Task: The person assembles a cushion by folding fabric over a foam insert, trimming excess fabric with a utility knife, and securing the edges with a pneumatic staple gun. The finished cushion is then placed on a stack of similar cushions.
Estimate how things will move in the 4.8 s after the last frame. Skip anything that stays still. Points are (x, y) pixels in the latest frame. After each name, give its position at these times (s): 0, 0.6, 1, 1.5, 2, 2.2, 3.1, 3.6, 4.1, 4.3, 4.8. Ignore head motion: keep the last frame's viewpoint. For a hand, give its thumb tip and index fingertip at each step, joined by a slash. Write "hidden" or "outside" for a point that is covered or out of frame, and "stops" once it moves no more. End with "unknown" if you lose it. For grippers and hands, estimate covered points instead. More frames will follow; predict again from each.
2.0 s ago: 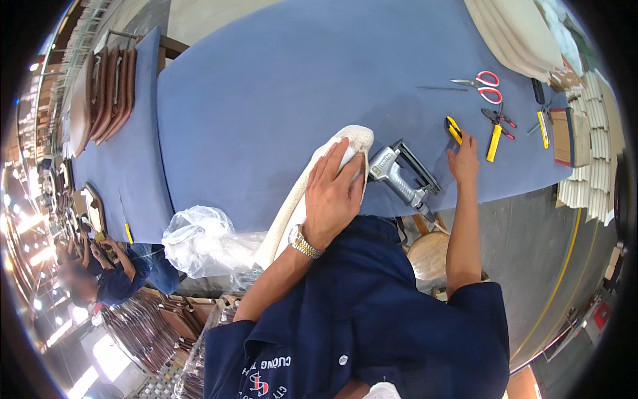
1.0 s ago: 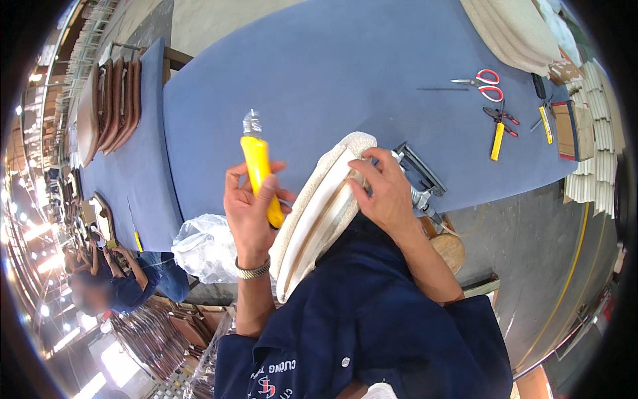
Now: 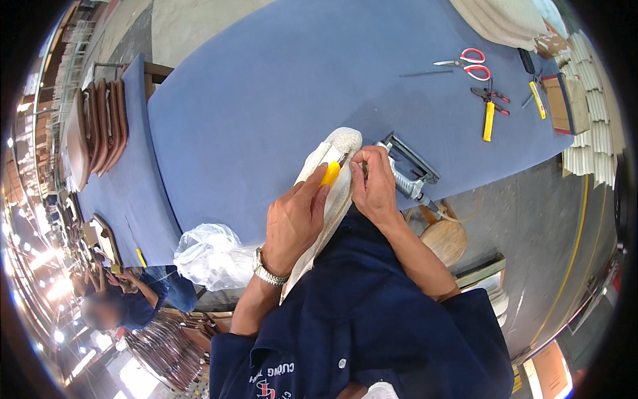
beige fabric-covered cushion: (331, 204) (334, 204) (332, 208) (333, 208) (324, 205) (324, 205) (309, 194) (339, 207) (340, 210) (338, 208) (303, 193)
large yellow utility knife: (330, 175) (332, 172) (333, 173) (331, 181) (296, 193) (296, 189) (332, 191) (338, 178) (339, 184) (334, 188) (323, 193)
left hand: (325, 188)/(321, 167) (326, 187)/(324, 165) (328, 187)/(326, 165) (326, 197)/(325, 175) (294, 200)/(292, 180) (294, 196)/(293, 176) (329, 203)/(325, 179) (331, 194)/(331, 171) (332, 199)/(334, 177) (328, 202)/(327, 183) (321, 204)/(315, 180)
right hand: (354, 164)/(358, 159) (352, 164)/(356, 158) (355, 163)/(359, 158) (358, 167)/(361, 164) (352, 167)/(356, 158) (356, 167)/(362, 156) (370, 171)/(373, 166) (361, 169)/(366, 163) stops

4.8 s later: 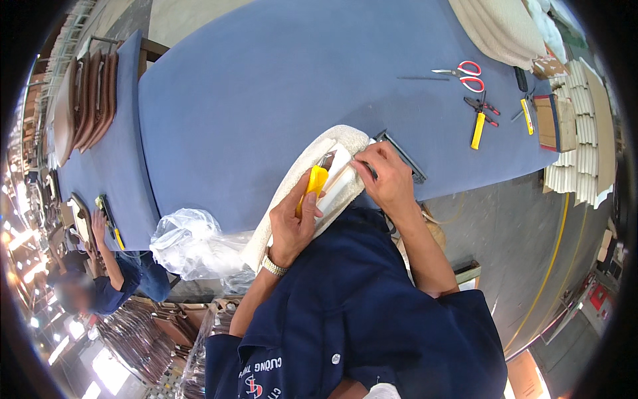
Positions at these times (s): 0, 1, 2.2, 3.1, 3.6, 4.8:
beige fabric-covered cushion: (295, 180) (303, 174) (316, 197) (311, 222) (310, 224) (285, 187)
large yellow utility knife: (316, 182) (337, 176) (270, 173) (440, 163) (435, 156) (435, 156)
left hand: (312, 192)/(307, 169) (331, 192)/(330, 169) (266, 174)/(269, 153) (347, 184)/(347, 126) (338, 208)/(337, 138) (347, 192)/(349, 136)
right hand: (355, 163)/(359, 156) (363, 165)/(365, 165) (439, 231)/(439, 237) (445, 148)/(449, 150) (359, 179)/(356, 157) (350, 160)/(368, 168)

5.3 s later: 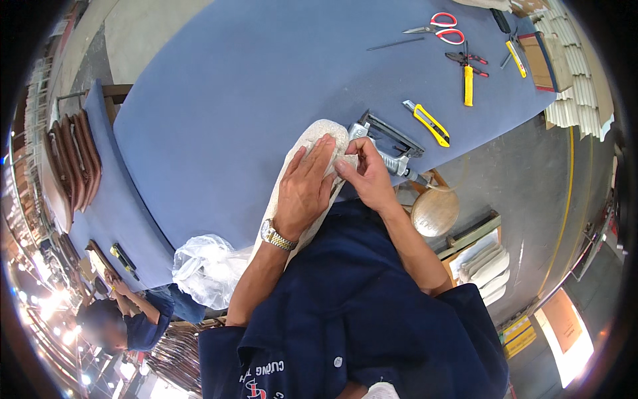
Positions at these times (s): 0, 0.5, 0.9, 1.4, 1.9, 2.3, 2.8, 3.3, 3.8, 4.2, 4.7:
beige fabric-covered cushion: (317, 217) (315, 212) (313, 217) (315, 212) (280, 187) (312, 208) (305, 210) (310, 216) (279, 195) (280, 201) (288, 197)
silver pneumatic staple gun: (387, 148) (379, 140) (387, 179) (364, 175) (372, 162) (355, 166) (371, 160) (361, 171) (369, 164) (389, 165) (374, 112)
left hand: (329, 174)/(331, 140) (330, 168)/(328, 140) (327, 166)/(325, 137) (324, 168)/(324, 139) (329, 169)/(327, 140) (316, 162)/(315, 133) (318, 164)/(304, 119) (319, 166)/(315, 125) (325, 167)/(321, 130) (337, 172)/(334, 137) (350, 179)/(334, 141)
right hand: (336, 164)/(345, 156) (371, 159)/(374, 125) (376, 192)/(376, 161) (361, 191)/(360, 162) (367, 188)/(367, 166) (351, 187)/(351, 158) (360, 174)/(362, 147) (358, 187)/(355, 158) (366, 183)/(366, 161) (384, 187)/(385, 158) (372, 126)/(369, 105)

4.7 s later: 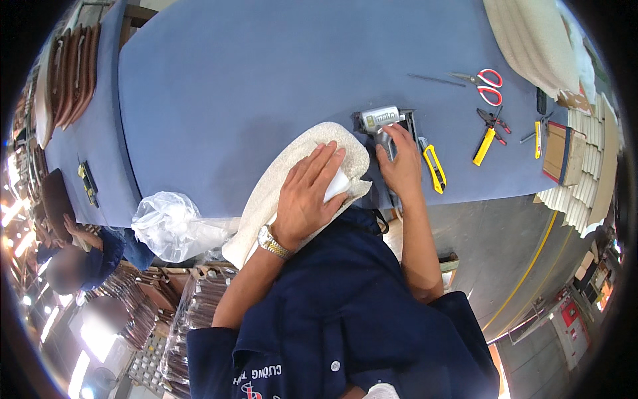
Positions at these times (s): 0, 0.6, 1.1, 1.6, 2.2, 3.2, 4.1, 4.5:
beige fabric-covered cushion: (274, 188) (291, 236) (316, 210) (303, 199) (207, 196) (273, 178) (271, 182) (280, 185)
left hand: (343, 194)/(343, 153) (333, 196)/(321, 138) (312, 199)/(317, 175) (244, 232)/(246, 232) (229, 204)/(231, 197) (223, 232)/(225, 224) (315, 181)/(329, 157) (315, 183)/(328, 155)

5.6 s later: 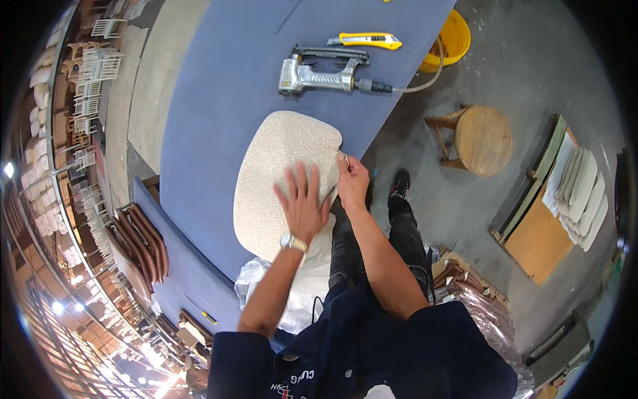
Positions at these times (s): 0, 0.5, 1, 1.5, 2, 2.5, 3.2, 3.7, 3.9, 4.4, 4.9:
beige fabric-covered cushion: (281, 182) (274, 188) (276, 216) (269, 210) (284, 154) (285, 157) (270, 187) (268, 187) (268, 188) (272, 190) (274, 199)
silver pneumatic staple gun: (323, 74) (323, 74) (323, 74) (323, 74) (323, 74) (316, 76) (327, 144) (326, 150) (328, 153) (325, 143) (329, 140)
left hand: (327, 199)/(313, 167) (289, 232)/(268, 191) (244, 178)/(255, 155) (269, 149)/(264, 127) (288, 151)/(268, 132) (293, 140)/(268, 124) (307, 157)/(277, 124) (307, 163)/(276, 121) (308, 163)/(278, 121) (311, 152)/(282, 119) (307, 153)/(271, 129)
right hand: (340, 155)/(338, 168) (310, 141)/(308, 155) (287, 135)/(288, 153) (281, 150)/(288, 165) (299, 148)/(302, 161) (330, 91)/(319, 63) (327, 166)/(305, 126) (320, 164)/(304, 126) (324, 168)/(305, 129) (320, 161)/(301, 124) (336, 159)/(301, 124)

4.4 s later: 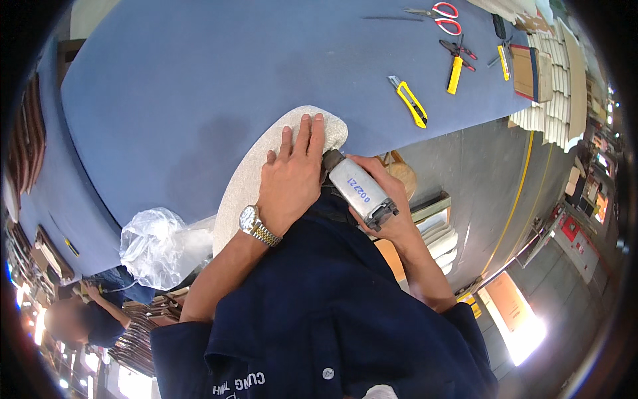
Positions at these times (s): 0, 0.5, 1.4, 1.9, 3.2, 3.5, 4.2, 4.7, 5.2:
beige fabric-covered cushion: (255, 175) (253, 184) (263, 144) (224, 86) (168, 139) (168, 136) (179, 119) (180, 124) (181, 118)
silver pneumatic staple gun: (359, 190) (361, 191) (367, 114) stops
left hand: (316, 163)/(317, 117) (311, 160)/(299, 117) (231, 204)/(229, 193) (225, 140)/(234, 144) (237, 164)/(205, 163) (235, 168)/(201, 168) (255, 159)/(216, 159) (253, 157)/(222, 162) (262, 158)/(226, 159)
right hand: (346, 201)/(350, 157) (352, 202)/(354, 161) (310, 32)/(300, 16) (252, 125)/(270, 137) (198, 150)/(222, 149) (207, 151)/(213, 147) (210, 135)/(237, 133) (220, 140)/(233, 140) (223, 148)/(232, 143)

